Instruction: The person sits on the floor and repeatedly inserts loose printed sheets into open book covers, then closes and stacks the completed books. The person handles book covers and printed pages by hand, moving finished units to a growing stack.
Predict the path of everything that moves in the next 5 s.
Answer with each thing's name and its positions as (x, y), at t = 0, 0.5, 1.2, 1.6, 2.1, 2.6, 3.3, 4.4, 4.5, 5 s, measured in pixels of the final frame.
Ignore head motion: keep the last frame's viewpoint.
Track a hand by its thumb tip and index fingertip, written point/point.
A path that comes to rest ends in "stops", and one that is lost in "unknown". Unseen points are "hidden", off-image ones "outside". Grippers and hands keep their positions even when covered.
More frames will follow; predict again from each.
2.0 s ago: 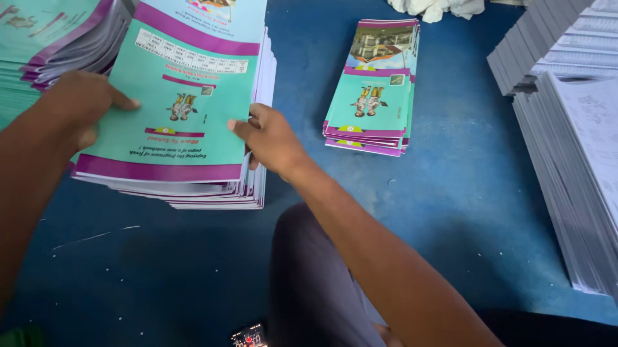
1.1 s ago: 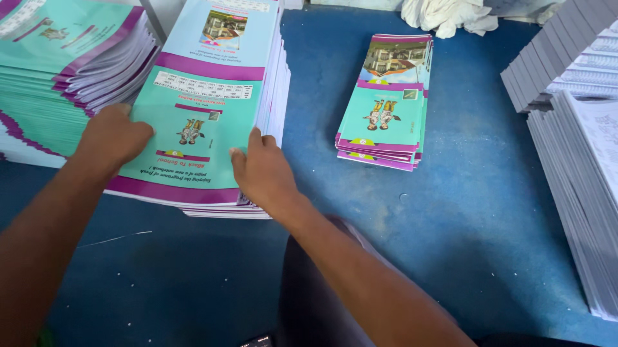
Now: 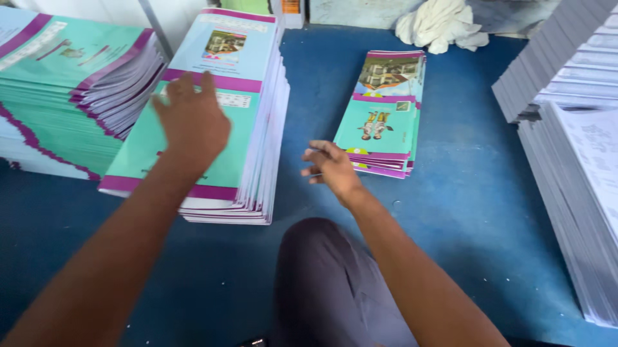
teal and purple folded book cover: (382, 102) (382, 102) (382, 102) (384, 104) (387, 110) (399, 132) (418, 152) (472, 162) (472, 165) (455, 183)
left hand: (217, 112)/(203, 74) (370, 143)/(377, 120) (370, 182)/(370, 171) (368, 185)/(365, 176) (356, 185)/(343, 181) (360, 188)/(357, 190) (376, 193)/(380, 191) (421, 212)/(424, 217) (415, 211)/(418, 213) (368, 200)/(370, 193)
right hand: (311, 152)/(311, 145) (368, 179)/(365, 173) (383, 187)/(394, 187) (383, 165)/(407, 167) (396, 170)/(398, 176) (430, 205)/(427, 210) (435, 244)/(428, 243) (439, 218)/(444, 216) (446, 222)/(452, 220) (497, 248)/(512, 240)

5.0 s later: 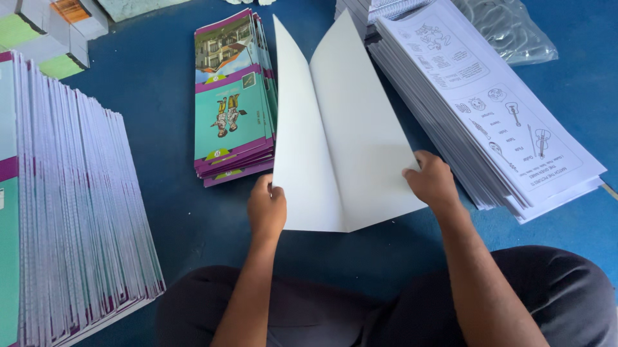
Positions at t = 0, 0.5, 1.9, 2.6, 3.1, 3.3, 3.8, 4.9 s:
white printed inner sheets: (479, 93) (479, 93) (479, 93) (476, 98) (470, 101) (459, 105) (455, 110) (404, 116)
left hand: (277, 188)/(277, 178) (264, 192)/(257, 179) (263, 185)/(259, 170) (263, 186)/(262, 171) (264, 186)/(261, 169) (264, 186)/(262, 170) (263, 186)/(260, 171) (266, 178)/(263, 158)
right hand: (404, 171)/(414, 157) (407, 184)/(410, 165) (480, 139)/(487, 132) (472, 141)/(474, 127) (479, 138)/(527, 144) (472, 141)/(524, 149) (468, 147)/(511, 153) (432, 140)/(431, 126)

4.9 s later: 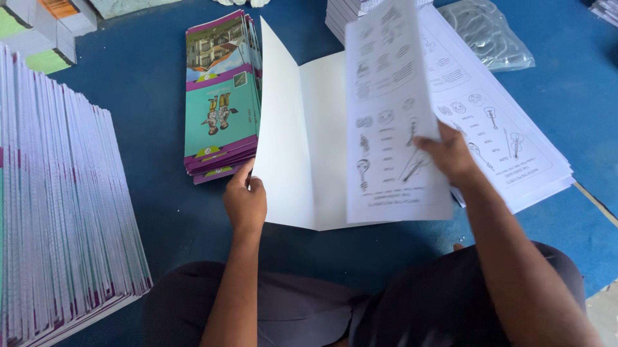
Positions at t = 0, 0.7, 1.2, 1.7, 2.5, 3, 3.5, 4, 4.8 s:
teal and purple folded book cover: (309, 143) (297, 145) (296, 144) (315, 135) (343, 139) (342, 137) (349, 139) (365, 111) (360, 106)
white printed inner sheets: (391, 118) (349, 140) (348, 139) (351, 142) hidden hidden hidden hidden hidden
left hand: (256, 178)/(253, 158) (263, 178)/(260, 154) (272, 176)/(269, 156) (277, 162)/(304, 160) (322, 222)/(324, 213) (323, 205)/(323, 204) (330, 209)/(336, 206) (335, 212)/(339, 208) (326, 205)/(329, 201)
right hand: (418, 142)/(417, 129) (371, 158)/(370, 147) (368, 156)/(368, 146) (363, 157)/(365, 147) (373, 156)/(379, 169) (368, 168)/(380, 162) (374, 155)/(376, 159) (393, 132)/(396, 114) (393, 131)/(394, 112)

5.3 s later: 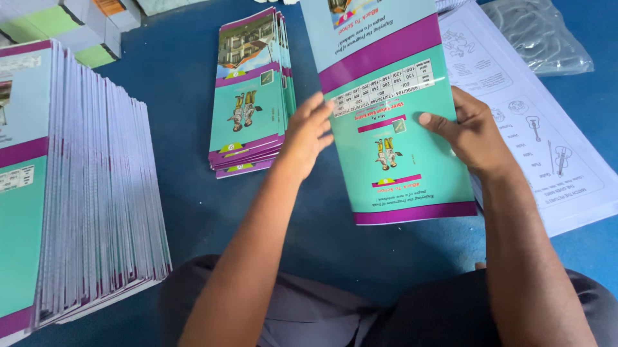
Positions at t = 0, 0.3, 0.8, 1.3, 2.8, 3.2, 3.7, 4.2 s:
teal and purple folded book cover: (380, 67) (372, 70) (385, 99) (391, 113) (182, 54) (43, 106) (16, 169) (29, 173)
left hand: (328, 103)/(321, 96) (326, 85)/(326, 73) (340, 116)/(337, 104) (351, 156)/(351, 143) (187, 126)/(173, 101) (62, 171)/(43, 140) (33, 219)/outside (53, 224)/(36, 218)
right hand: (420, 118)/(417, 96) (414, 126)/(411, 98) (411, 118)/(418, 91) (411, 127)/(417, 99) (284, 160)/(274, 140) (168, 191)/(159, 168) (119, 224)/(118, 204) (133, 227)/(146, 179)

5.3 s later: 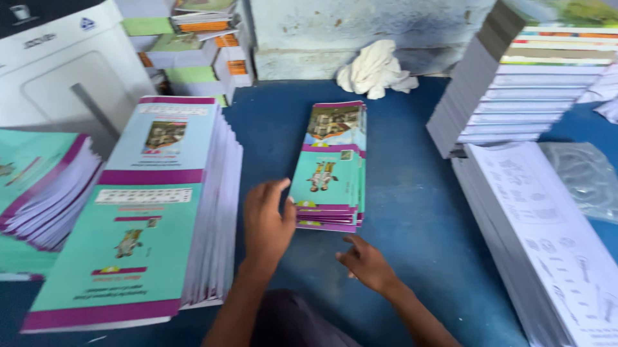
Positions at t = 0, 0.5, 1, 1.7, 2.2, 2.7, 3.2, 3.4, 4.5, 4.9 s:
teal and purple folded book cover: (330, 152) (330, 152) (332, 158) (331, 164) (356, 174) (369, 191) (375, 198) (376, 201) (419, 209) (399, 217)
left hand: (289, 201)/(285, 182) (349, 233)/(330, 196) (347, 244)/(344, 217) (339, 235)/(337, 222) (362, 249)/(366, 240) (389, 287)/(386, 278) (329, 241)/(331, 246) (346, 248)/(348, 240) (411, 281)/(393, 243) (354, 265)/(353, 241)
right hand: (338, 255)/(344, 239) (406, 287)/(408, 269) (401, 290)/(403, 272) (398, 292)/(399, 273) (391, 275)/(390, 269) (390, 271)/(379, 268) (389, 280)/(382, 285) (391, 285)/(393, 283) (402, 258)/(389, 260) (429, 261)/(425, 260)

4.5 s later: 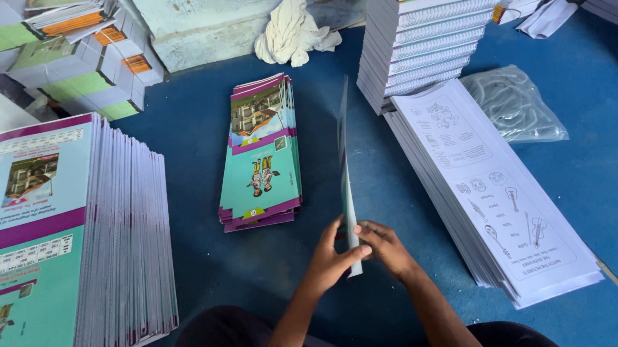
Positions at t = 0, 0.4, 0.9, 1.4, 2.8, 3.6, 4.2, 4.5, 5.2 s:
teal and purple folded book cover: (347, 183) (341, 190) (337, 194) (339, 198) (345, 198) (344, 198) stops
white printed inner sheets: (477, 177) (477, 177) (477, 177) (477, 177) (477, 177) (479, 183) (459, 187) (453, 187) (447, 187)
left hand: (368, 248)/(348, 214) (318, 243)/(313, 219) (289, 250)/(288, 227) (285, 255)/(285, 232) (297, 252)/(298, 237) (296, 255)/(298, 241) (295, 255)/(297, 240) (295, 256)/(297, 241) (291, 248)/(293, 229)
right hand: (357, 227)/(349, 230) (388, 220)/(386, 218) (418, 228)/(420, 223) (422, 239)/(425, 226) (478, 218)/(479, 210) (473, 205)/(488, 202) (467, 212)/(509, 226) (469, 214)/(504, 227) (478, 209)/(476, 206)

